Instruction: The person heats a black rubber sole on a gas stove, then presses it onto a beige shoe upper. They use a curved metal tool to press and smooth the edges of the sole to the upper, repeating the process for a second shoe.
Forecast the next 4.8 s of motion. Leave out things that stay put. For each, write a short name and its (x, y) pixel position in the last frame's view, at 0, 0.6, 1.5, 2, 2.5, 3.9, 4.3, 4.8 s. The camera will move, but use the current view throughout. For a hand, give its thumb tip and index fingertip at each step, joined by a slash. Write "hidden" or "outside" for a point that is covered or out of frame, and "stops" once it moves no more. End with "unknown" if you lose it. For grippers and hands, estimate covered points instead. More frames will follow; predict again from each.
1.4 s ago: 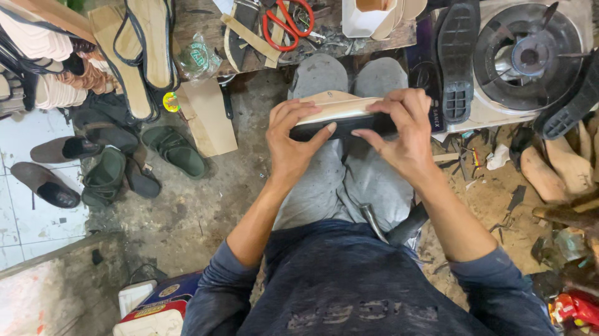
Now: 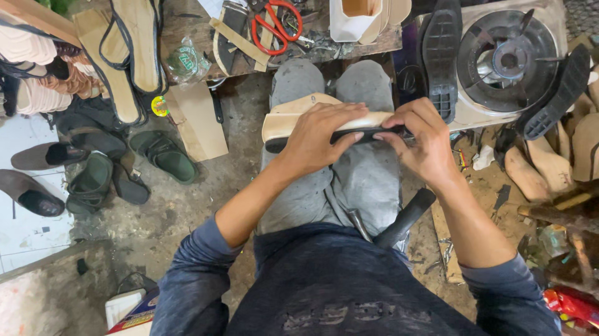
beige shoe with black sole on a wooden last: (329, 126) (331, 129) (333, 129) (345, 99) (346, 119) (322, 117) (322, 118) (327, 121)
left hand: (358, 141)/(363, 113) (369, 141)/(373, 113) (371, 147)/(377, 112) (337, 112)/(320, 66) (332, 148)/(332, 108) (296, 140)/(293, 110) (333, 148)/(329, 125) (351, 142)/(343, 126)
right hand: (378, 139)/(390, 124) (381, 141)/(391, 125) (384, 133)/(384, 113) (348, 118)/(378, 57) (339, 145)/(343, 133) (332, 148)/(337, 119) (371, 140)/(377, 112) (376, 137)/(383, 120)

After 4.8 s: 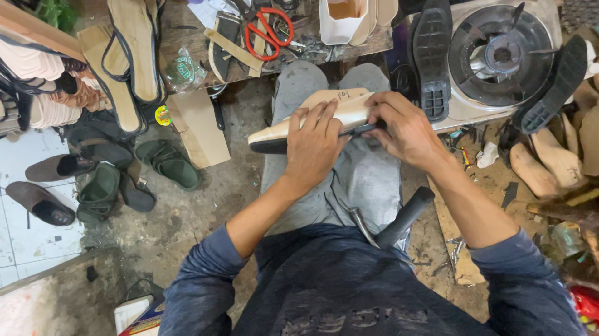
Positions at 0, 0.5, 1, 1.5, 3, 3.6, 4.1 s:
left hand: (345, 142)/(335, 126) (347, 134)/(336, 124) (330, 143)/(329, 124) (326, 141)/(317, 135) (304, 143)/(295, 118) (283, 141)/(282, 124) (263, 141)/(268, 126)
right hand: (369, 136)/(374, 119) (365, 129)/(371, 102) (360, 134)/(360, 106) (343, 137)/(346, 106) (312, 144)/(306, 111) stops

